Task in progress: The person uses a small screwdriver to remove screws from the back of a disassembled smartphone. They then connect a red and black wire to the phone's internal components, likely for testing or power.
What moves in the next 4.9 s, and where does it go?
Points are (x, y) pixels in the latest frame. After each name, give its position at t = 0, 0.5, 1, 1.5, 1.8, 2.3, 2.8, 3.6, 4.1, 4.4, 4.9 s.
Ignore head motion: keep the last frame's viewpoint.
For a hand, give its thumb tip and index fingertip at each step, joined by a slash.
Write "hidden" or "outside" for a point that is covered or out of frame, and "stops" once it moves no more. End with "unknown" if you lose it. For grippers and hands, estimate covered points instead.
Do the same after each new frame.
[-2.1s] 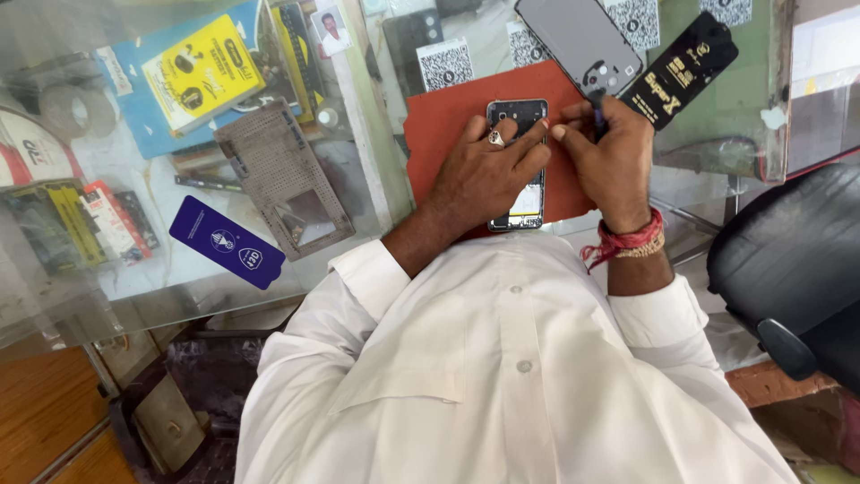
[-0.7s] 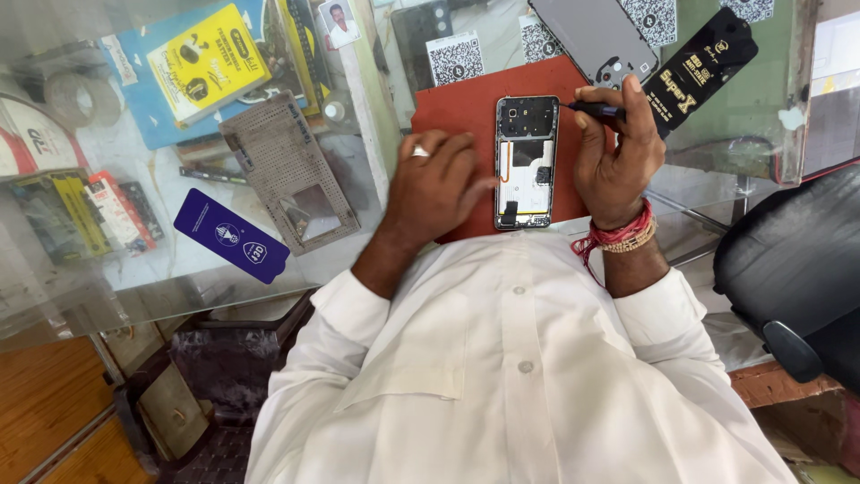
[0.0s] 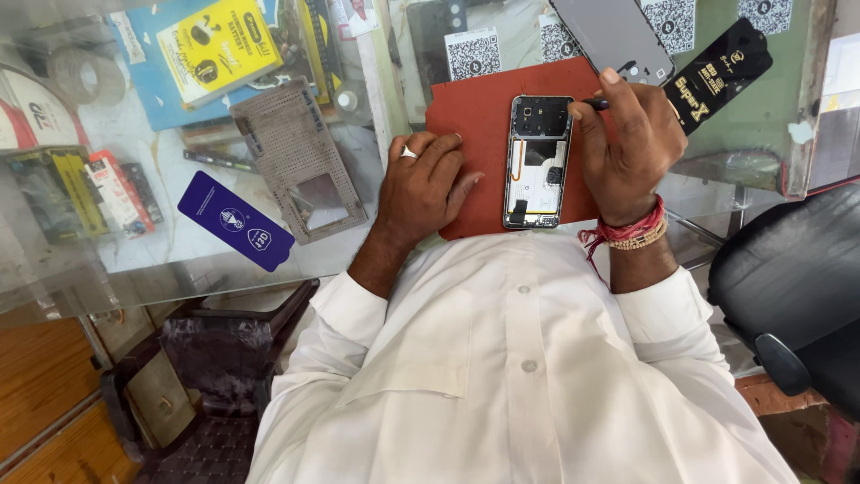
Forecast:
small dark screwdriver: (598, 104) (600, 94) (605, 88) (614, 86) (608, 90) (615, 90) (639, 94) (581, 104) (546, 117) (518, 116) (525, 103)
left hand: (477, 176)/(461, 158) (540, 219)/(545, 162) (544, 213)/(542, 163) (549, 213)/(543, 164) (547, 215)/(541, 166) (546, 217)/(538, 171) (537, 194)/(529, 164) (485, 135)/(483, 127) (465, 126)/(466, 115) (472, 130)/(474, 118) (480, 130)/(479, 119)
right hand: (571, 98)/(609, 68) (572, 97)/(608, 57) (601, 95)/(622, 48) (608, 95)/(626, 46) (606, 101)/(624, 55) (604, 101)/(629, 57) (617, 94)/(680, 48) (563, 111)/(608, 61) (538, 115)/(560, 74) (517, 119)/(523, 96) (527, 116)/(514, 81)

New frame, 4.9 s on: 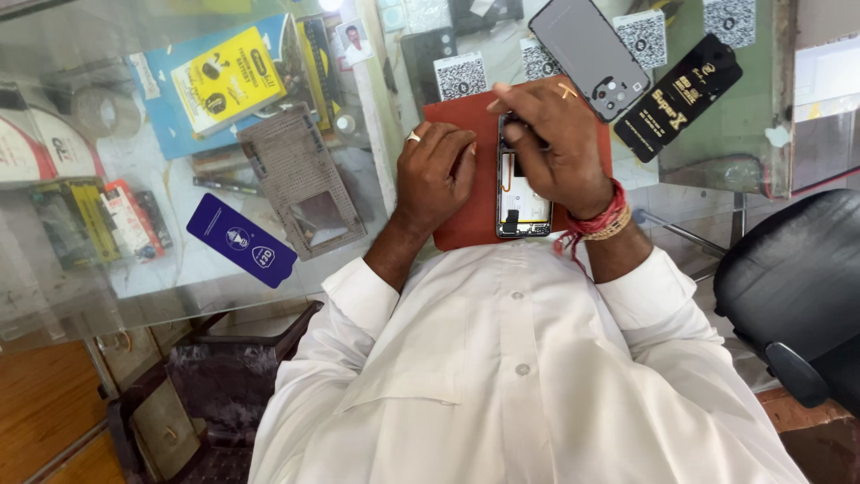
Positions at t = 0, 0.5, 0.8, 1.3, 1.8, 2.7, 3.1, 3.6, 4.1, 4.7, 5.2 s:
small dark screwdriver: (509, 117) (512, 114) (513, 120) (502, 139) (496, 117) (520, 109) (515, 112) (516, 134) (533, 102) (520, 108) (509, 110)
left hand: (471, 145)/(470, 135) (470, 143)/(469, 133) (479, 157)/(477, 150) (505, 259)/(498, 224) (509, 240)/(491, 209) (466, 183)/(449, 181) (460, 175)/(449, 175) (480, 160)/(475, 154) (444, 145)/(442, 136) stops
right hand: (513, 129)/(498, 97) (513, 125)/(495, 90) (507, 124)/(498, 79) (496, 141)/(494, 109) (514, 127)/(489, 110) (515, 111)/(509, 64) (518, 123)/(514, 76) (519, 133)/(536, 83) (531, 109)/(553, 60) (516, 108)/(521, 66) (518, 101)/(505, 76)

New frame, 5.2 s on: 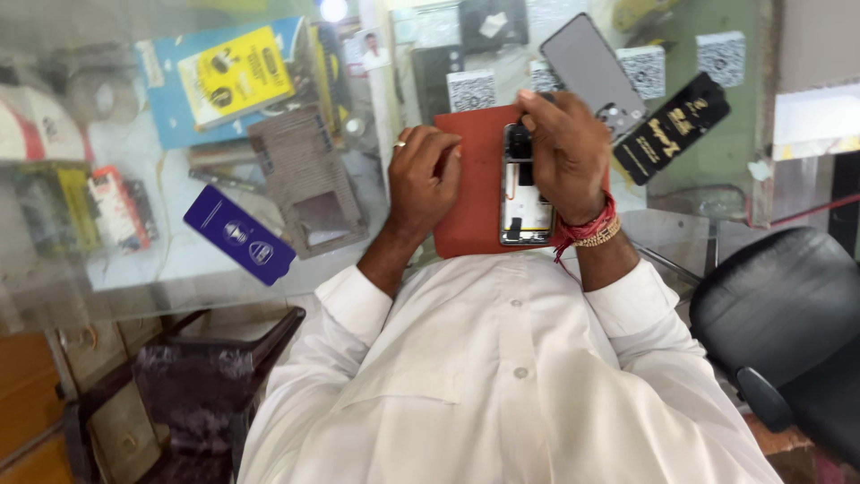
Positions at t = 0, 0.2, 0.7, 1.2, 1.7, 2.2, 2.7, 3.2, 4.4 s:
small dark screwdriver: (527, 121) (520, 128) (534, 113) (529, 115) (526, 114) (509, 146) (569, 119) (556, 119) (541, 109)
left hand: (454, 148)/(455, 141) (459, 148)/(461, 139) (460, 150)/(464, 141) (459, 152)/(459, 144) (461, 154)/(461, 146) (484, 165)/(481, 156) (497, 198)/(499, 179) (503, 209)/(498, 196) (502, 208)/(495, 197)
right hand: (534, 114)/(527, 89) (512, 135)/(518, 108) (534, 116)/(526, 80) (523, 120)/(517, 79) (526, 120)/(525, 83) (523, 148)/(537, 107) (559, 123)/(600, 82) (539, 120)/(569, 90) (547, 113)/(547, 71)

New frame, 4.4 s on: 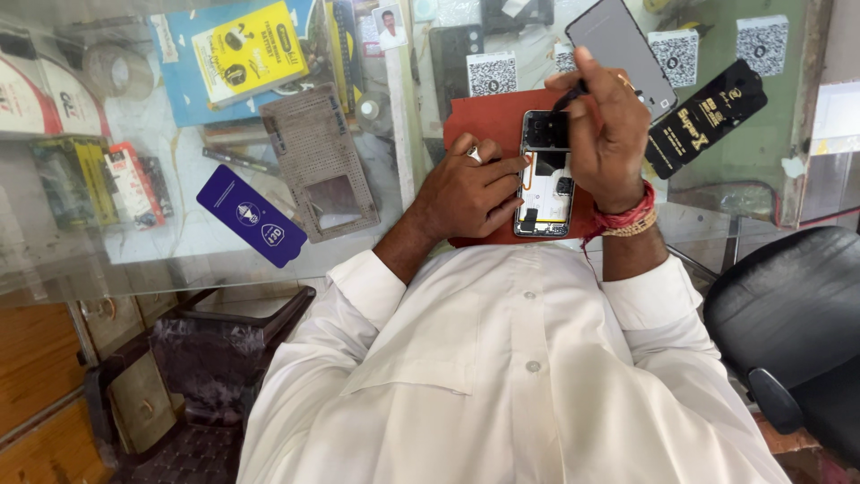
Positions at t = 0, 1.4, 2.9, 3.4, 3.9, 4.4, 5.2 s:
small dark screwdriver: (568, 97) (573, 99) (565, 133) (543, 131) (548, 135) stops
left hand: (519, 199)/(513, 187) (527, 224)/(540, 170) (494, 153)/(497, 144) (506, 166)/(509, 155) (519, 203)/(519, 190) stops
right hand: (574, 101)/(578, 56) (568, 105)/(587, 60) (553, 135)/(590, 91) (546, 135)/(551, 111) (533, 142)/(541, 105) (552, 134)/(551, 90) (547, 133)/(547, 88)

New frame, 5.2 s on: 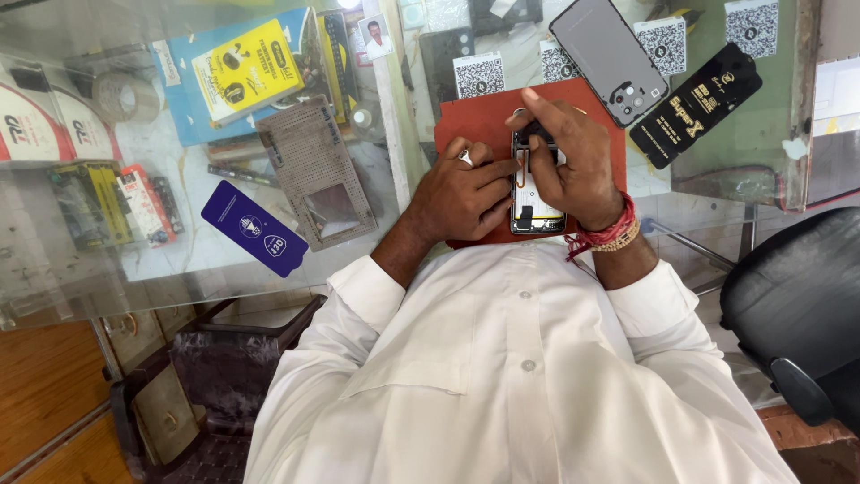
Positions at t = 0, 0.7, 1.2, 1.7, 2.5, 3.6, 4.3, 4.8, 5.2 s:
small dark screwdriver: (531, 129) (531, 138) (539, 130) (559, 120) (607, 133) (569, 141) (568, 135) (570, 133) (563, 141)
left hand: (511, 201)/(506, 191) (507, 200)/(506, 190) (510, 199)/(511, 188) (495, 166)/(494, 157) (517, 146)/(516, 139) (486, 147)/(486, 142) (496, 171)/(495, 157) (517, 194)/(520, 174) (517, 194)/(525, 171)
right hand: (530, 132)/(522, 88) (515, 145)/(533, 105) (536, 136)/(537, 92) (549, 128)/(585, 77) (589, 137)/(642, 98) (570, 144)/(575, 113) (546, 149)/(560, 102) (571, 143)/(574, 106) (548, 146)/(563, 112)

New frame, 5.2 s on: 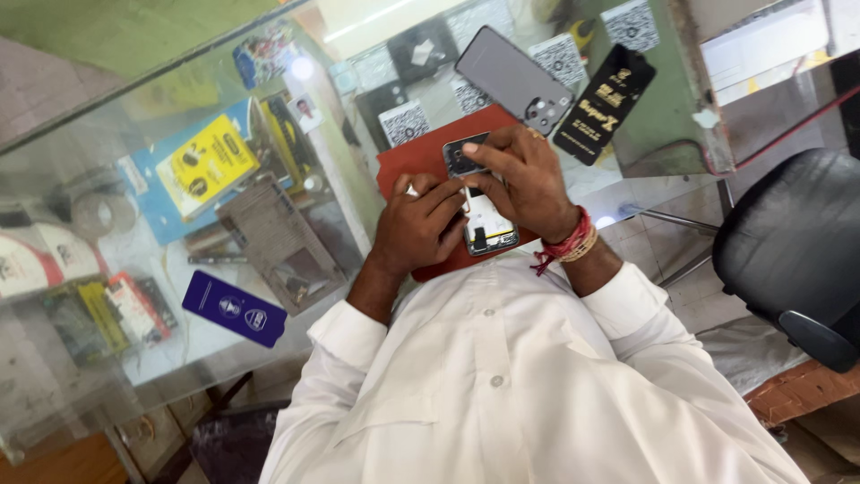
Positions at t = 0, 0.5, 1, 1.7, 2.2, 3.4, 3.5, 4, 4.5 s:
small dark screwdriver: (477, 167) (468, 162) (488, 154) (495, 153) (492, 159) (506, 153) (504, 152) (500, 154) (506, 148)
left hand: (463, 219)/(463, 197) (461, 220)/(461, 196) (464, 220)/(461, 204) (460, 220)/(457, 200) (468, 185)/(463, 176) (424, 179)/(417, 178) stops
right hand: (469, 173)/(466, 144) (474, 170)/(469, 139) (481, 161)/(470, 124) (489, 160)/(493, 118) (494, 167)/(518, 118) (498, 153)/(509, 136) (509, 151)/(503, 129) (498, 158)/(497, 133) (512, 154)/(506, 127)

